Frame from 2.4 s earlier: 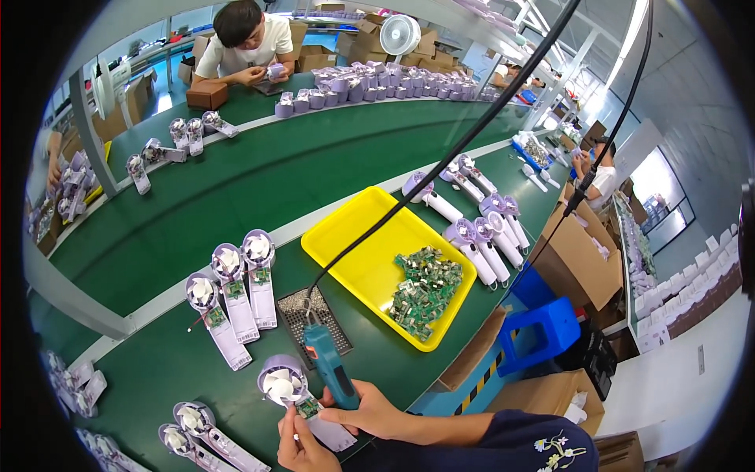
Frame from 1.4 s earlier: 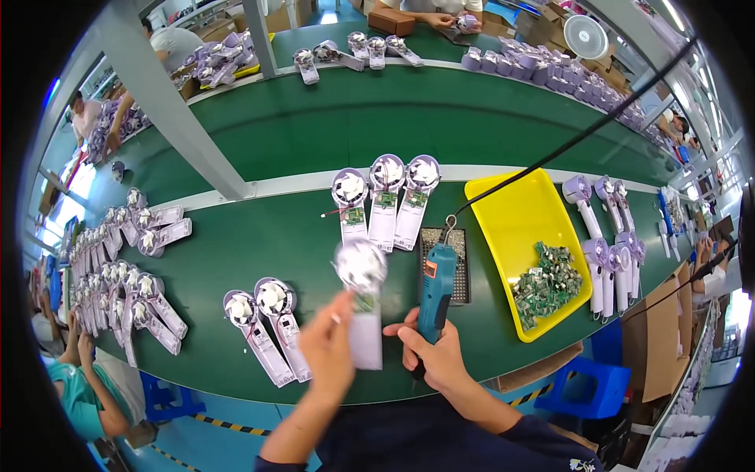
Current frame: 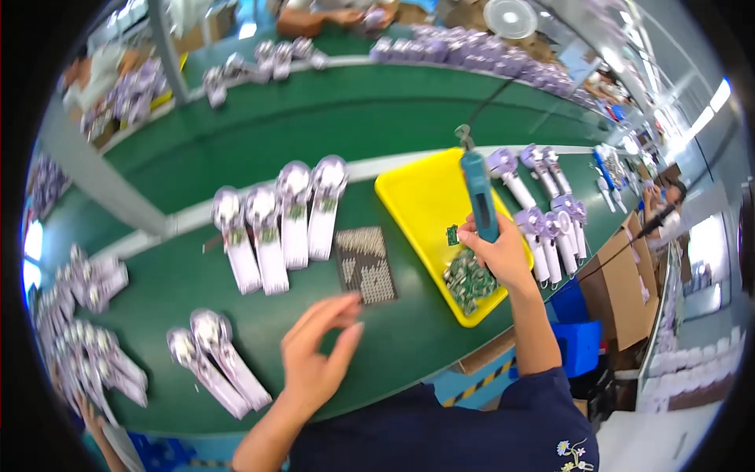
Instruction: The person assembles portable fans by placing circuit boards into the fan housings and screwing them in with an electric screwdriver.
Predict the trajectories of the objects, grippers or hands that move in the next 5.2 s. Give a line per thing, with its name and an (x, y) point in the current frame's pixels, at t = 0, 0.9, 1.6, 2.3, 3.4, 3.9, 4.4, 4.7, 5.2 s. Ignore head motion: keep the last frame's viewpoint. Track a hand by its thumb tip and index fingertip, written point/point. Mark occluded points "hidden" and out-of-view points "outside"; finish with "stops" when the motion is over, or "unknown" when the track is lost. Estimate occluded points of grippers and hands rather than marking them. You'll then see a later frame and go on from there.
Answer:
teal electric screwdriver: (479, 196) (378, 300) (381, 301) (378, 306) (377, 323) (381, 324) (382, 325) (382, 328) (383, 332)
lilac fan housing: (229, 358) (229, 358) (229, 358) (233, 355) (333, 366) stops
small green circuit board: (454, 235) (354, 357) (350, 349) (349, 361) (340, 371) stops
black power cord: (501, 92) (421, 133) (445, 165) (442, 157) (438, 167) (450, 178) (461, 194) stops
left hand: (353, 329)/(351, 299) (352, 371)/(349, 338) (237, 373)/(219, 344) (251, 352)/(246, 348) (320, 370)/(312, 364) unknown
right hand: (463, 235)/(469, 224) (361, 360)/(366, 336) (356, 345)/(354, 332) (354, 353)/(350, 343) (352, 368)/(353, 361) (348, 365)/(349, 363) (343, 362)/(349, 361) (344, 364)/(351, 360) (342, 372)/(350, 353)

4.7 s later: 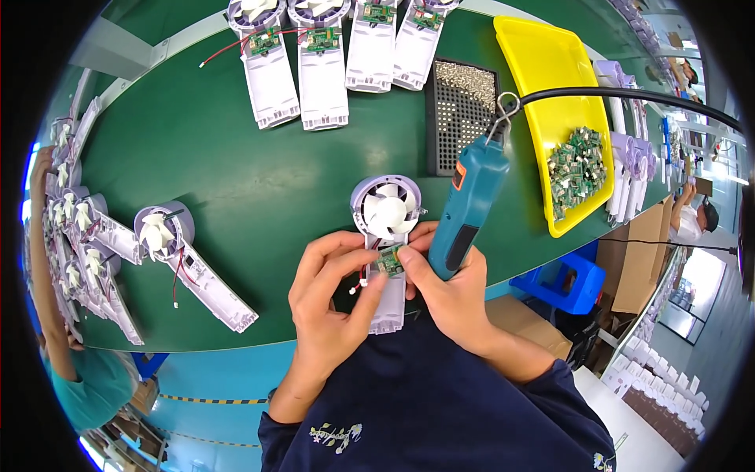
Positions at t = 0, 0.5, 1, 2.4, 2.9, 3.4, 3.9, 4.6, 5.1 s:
teal electric screwdriver: (467, 209) (462, 212) (442, 208) (427, 206) (549, 193) (651, 180) (639, 136) (639, 150) (617, 259)
lilac fan housing: (387, 251) (386, 249) (381, 249) (380, 249) (383, 222) (403, 191) (401, 190) (404, 191) (410, 187)
small green circuit board: (390, 260) (388, 253) (381, 258) (374, 262) (382, 223) (405, 195) (401, 198) (405, 196) (414, 191)
black power cord: (631, 93) (620, 90) (583, 65) (614, 111) (682, 136) hidden hidden hidden hidden
left hand: (375, 271)/(370, 255) (374, 270)/(368, 250) (368, 271)/(363, 257) (374, 273)/(379, 247) (382, 239)/(379, 209) (401, 214)/(397, 184) (399, 216)/(394, 186) (404, 214)/(398, 184) (408, 211)/(408, 179)
right hand: (403, 250)/(411, 243) (395, 259)/(409, 232) (389, 260)/(403, 232) (389, 253)/(405, 220) (562, 228)/(503, 190) (643, 247)/(631, 123) (641, 206)/(600, 82) (637, 225)/(612, 95) (607, 346)/(612, 214)

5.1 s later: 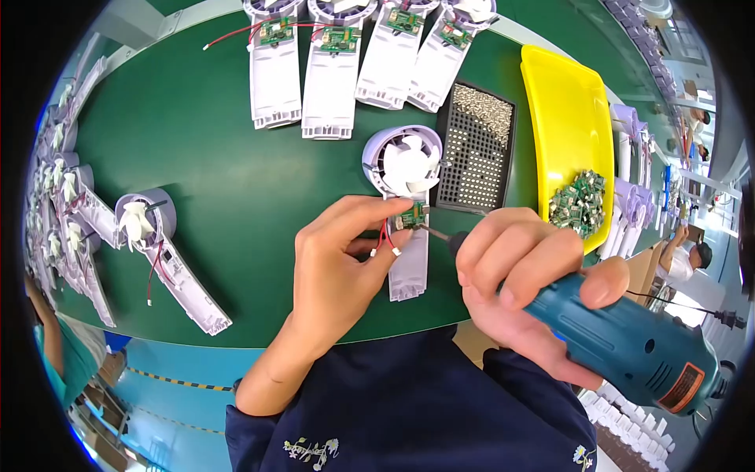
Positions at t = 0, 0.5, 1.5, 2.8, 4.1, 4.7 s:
teal electric screwdriver: (608, 330) (580, 351) (579, 348) (483, 203) (432, 192) (433, 222)
lilac fan housing: (406, 212) (409, 212) (410, 211) (416, 219) (378, 222) (367, 244)
small green circuit board: (409, 216) (414, 219) (415, 214) (419, 227) (380, 231) (372, 256)
black power cord: hidden (706, 399) hidden (687, 137) (681, 96) (651, 134)
left hand: (400, 236)/(405, 202) (402, 235)/(408, 200) (405, 231)/(411, 198) (396, 234)/(402, 207) (349, 221)/(353, 197) (345, 253)/(345, 226)
right hand: (581, 405)/(614, 293) (550, 413)/(575, 306) (551, 393)/(539, 290) (422, 247)/(428, 209) (381, 234)/(391, 220) (377, 266)/(390, 248)

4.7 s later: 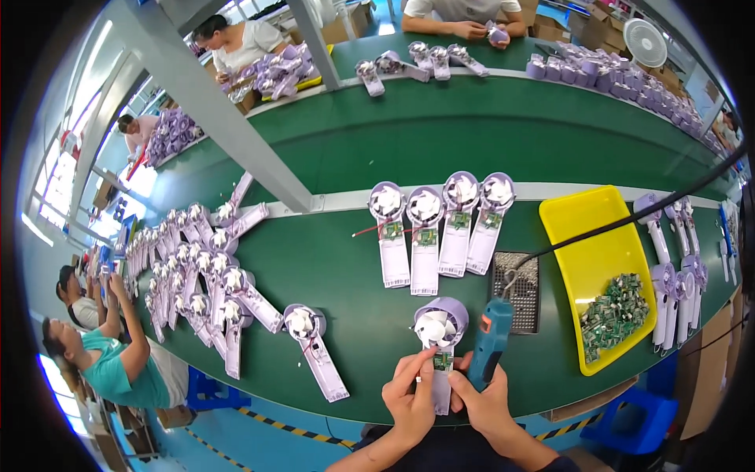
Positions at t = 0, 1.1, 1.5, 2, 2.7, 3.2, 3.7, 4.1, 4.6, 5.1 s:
teal electric screwdriver: (488, 345) (496, 335) (484, 324) (498, 325) (476, 329) (626, 269) (636, 285) (564, 360) (522, 381) (528, 366)
lilac fan housing: (440, 354) (443, 347) (423, 333) (353, 227) (355, 237) stops
lilac fan housing: (314, 350) (314, 350) (314, 350) (314, 350) (302, 356) (411, 359) (433, 358) stops
small green circuit board: (442, 361) (446, 351) (424, 333) (353, 225) (355, 233) stops
small green circuit board: hidden hidden hidden hidden hidden hidden (615, 297) (484, 389) (457, 399) (469, 392)
black power cord: (637, 216) (648, 216) (663, 164) (665, 153) (600, 155) (647, 162) (698, 151) (701, 278) (635, 205) (644, 238)
left hand: (429, 364)/(430, 348) (432, 356)/(433, 341) (409, 334)/(411, 321) (343, 222)/(347, 215) (301, 365)/(297, 336) (399, 364)/(406, 350) (420, 391)/(420, 364) (476, 404)/(482, 364) (453, 412)/(461, 380) (461, 400)/(468, 376)
right hand: (450, 374)/(460, 363) (455, 364)/(466, 355) (454, 353)/(459, 341) (466, 350)/(467, 340) (465, 360)/(462, 353) (615, 296)/(629, 280) (608, 304)/(624, 288) (493, 388)/(517, 362) (464, 406)/(478, 383) (473, 396)/(495, 363)

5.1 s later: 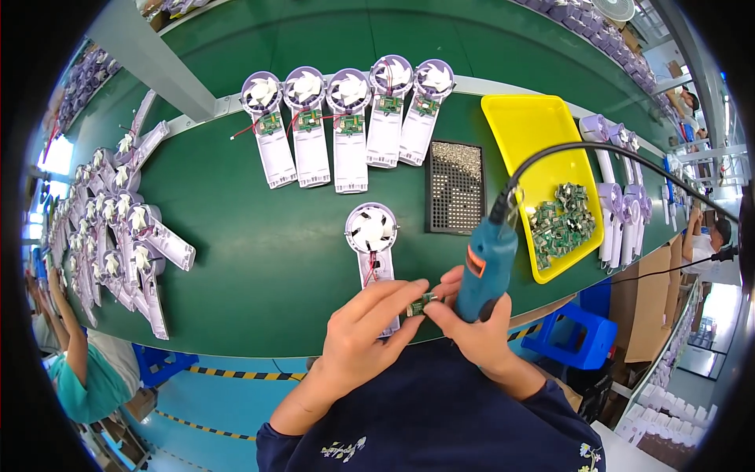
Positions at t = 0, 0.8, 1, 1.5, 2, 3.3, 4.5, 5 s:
teal electric screwdriver: (485, 271) (474, 290) (483, 265) (423, 253) (445, 236) (405, 237) (571, 186) (563, 173)
lilac fan housing: (375, 262) (375, 262) (375, 262) (379, 268) (382, 268) (375, 271) (394, 249) (394, 249)
small green circuit board: (421, 304) (427, 331) (429, 292) (393, 273) (386, 270) (375, 275) (399, 255) (398, 255)
black power cord: (613, 149) (579, 126) (591, 118) (530, 109) (564, 99) (554, 90) hidden hidden
left hand: (414, 315)/(420, 285) (427, 351)/(411, 303) (389, 321)/(369, 275) (366, 267)/(362, 258) (370, 267)/(363, 261) (371, 289)/(367, 267) (395, 268)/(386, 248) (394, 268)/(385, 248)
right hand: (426, 310)/(446, 269) (434, 343)/(423, 309) (433, 311)/(433, 279) (405, 286)/(410, 265) (407, 273)/(416, 244) (389, 272)/(412, 248) (593, 256)/(544, 141) (585, 248)/(528, 130)

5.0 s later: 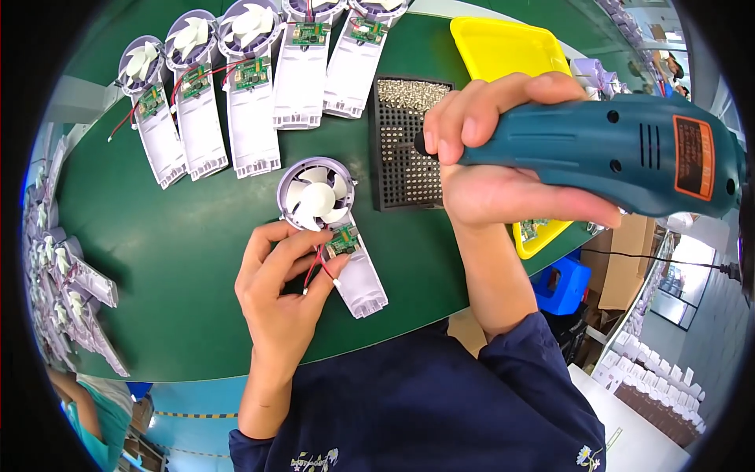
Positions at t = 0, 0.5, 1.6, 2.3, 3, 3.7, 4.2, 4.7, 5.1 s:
teal electric screwdriver: (596, 150) (606, 308) (555, 367) (491, 246) (566, 202) (547, 247) (368, 337) outside outside
lilac fan housing: (334, 236) (344, 233) (345, 233) (402, 246) (447, 181) (414, 34) (609, 126) stops
small green circuit board: (342, 241) (352, 235) (354, 233) (407, 248) (444, 178) (411, 31) (506, 58) (732, 295) (732, 295)
black power cord: hidden hidden hidden (654, 87) (697, 122) (672, 104) hidden hidden hidden
left hand: (339, 258)/(323, 235) (344, 252)/(331, 230) (346, 250)/(334, 226) (392, 271)/(388, 243) (437, 193)/(442, 161) (414, 31)/(404, 9) unknown
right hand: (603, 255)/(550, 72) (630, 380)/(646, 264) (581, 380)/(558, 279) (414, 274)/(425, 230) (464, 212)/(474, 173) (476, 252)/(472, 219) (350, 346)/(322, 290) unknown

